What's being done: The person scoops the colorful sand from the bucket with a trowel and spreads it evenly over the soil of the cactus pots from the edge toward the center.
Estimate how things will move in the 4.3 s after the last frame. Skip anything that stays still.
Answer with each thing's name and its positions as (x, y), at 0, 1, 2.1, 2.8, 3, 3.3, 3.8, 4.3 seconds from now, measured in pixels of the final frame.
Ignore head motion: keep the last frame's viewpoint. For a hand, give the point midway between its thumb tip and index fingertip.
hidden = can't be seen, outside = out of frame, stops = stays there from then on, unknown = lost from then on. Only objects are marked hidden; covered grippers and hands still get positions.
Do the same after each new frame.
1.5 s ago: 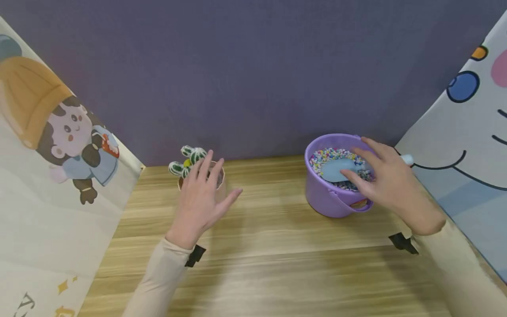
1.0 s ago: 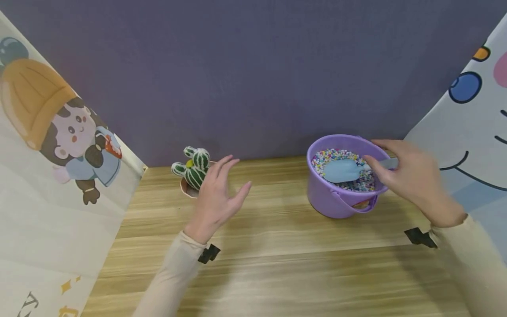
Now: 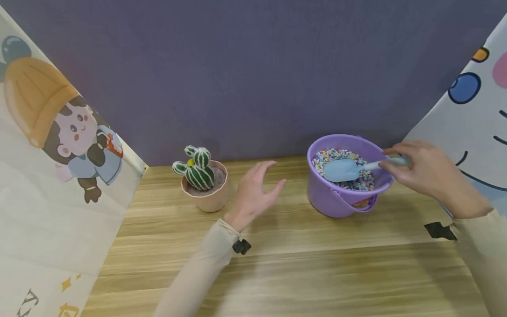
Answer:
light blue plastic trowel: (354, 169) (354, 169) (373, 164) (361, 164) (360, 164) (352, 167) (357, 167) (359, 166)
left hand: (283, 171) (317, 170) (321, 170) stops
right hand: (388, 161) (378, 169) (399, 164) (382, 164) (381, 166) (372, 168) (379, 167) (382, 166)

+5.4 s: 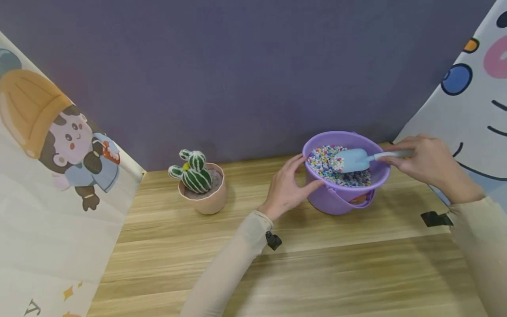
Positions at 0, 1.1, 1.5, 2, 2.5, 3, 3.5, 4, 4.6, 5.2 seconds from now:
light blue plastic trowel: (364, 159) (359, 153) (352, 152) (343, 151) (335, 151) (325, 152) (314, 154) (301, 156) (285, 161) (271, 163)
left hand: (318, 168) (305, 167) (293, 165) (280, 166) (266, 166) (251, 167) (235, 174) (220, 179) (183, 184) (177, 187)
right hand: (389, 158) (385, 153) (378, 152) (368, 151) (358, 151) (346, 152) (335, 152) (321, 154) (304, 156) (290, 159)

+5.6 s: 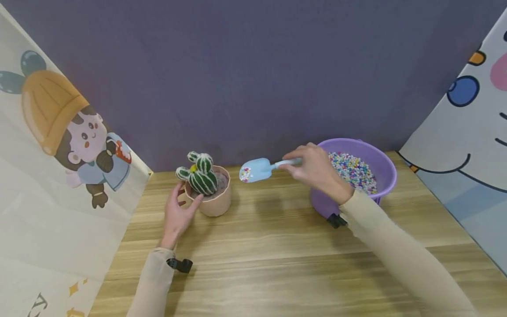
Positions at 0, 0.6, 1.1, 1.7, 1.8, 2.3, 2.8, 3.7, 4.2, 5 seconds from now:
light blue plastic trowel: (267, 168) (256, 170) (249, 171) (245, 170) (245, 171) (242, 172) (242, 170) (241, 167) stops
right hand: (284, 164) (270, 166) (261, 166) (255, 166) (255, 167) (253, 167) (251, 164) stops

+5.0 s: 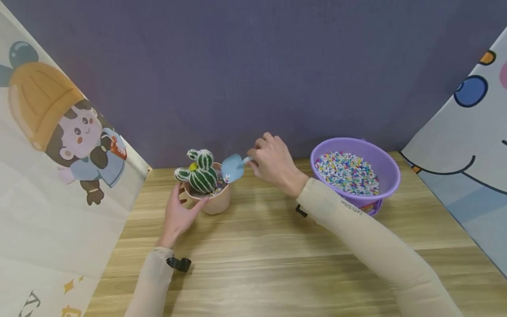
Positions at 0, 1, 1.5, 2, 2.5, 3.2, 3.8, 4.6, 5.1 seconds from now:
light blue plastic trowel: (240, 165) (237, 167) (237, 171) (240, 169) (239, 167) (244, 170) (248, 171) (261, 166) (272, 160)
right hand: (250, 160) (247, 163) (249, 165) (250, 161) (254, 164) (260, 165) (266, 168) (282, 162) (296, 157)

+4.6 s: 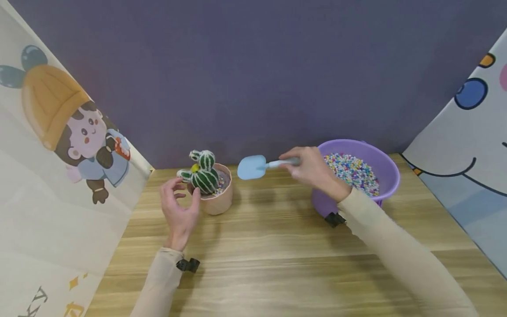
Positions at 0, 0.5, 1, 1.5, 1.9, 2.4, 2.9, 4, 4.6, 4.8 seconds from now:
light blue plastic trowel: (262, 166) (273, 161) (282, 159) (296, 154) (308, 153) (319, 154) (331, 155) (351, 161) (349, 166) (348, 167)
left hand: (190, 184) (207, 185) (216, 184) (225, 184) (239, 185) (253, 188) (267, 190) (292, 192) (302, 189) (304, 186)
right hand: (282, 163) (296, 158) (306, 156) (320, 153) (334, 152) (347, 154) (360, 155) (379, 162) (375, 169) (377, 170)

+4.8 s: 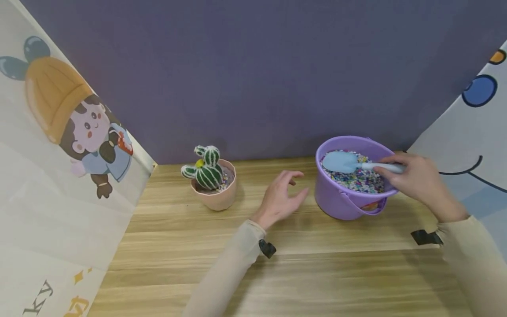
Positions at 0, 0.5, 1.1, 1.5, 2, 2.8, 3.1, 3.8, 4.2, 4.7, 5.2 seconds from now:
light blue plastic trowel: (353, 164) (353, 163) (356, 165) (362, 165) (377, 166) (370, 171) (367, 171) (364, 172) (368, 169) (372, 169) (373, 169)
left hand: (309, 183) (316, 182) (330, 173) stops
right hand: (382, 168) (386, 170) (387, 169) (395, 169) (412, 167) (402, 170) (398, 170) (395, 169) (399, 168) (405, 169) (406, 168)

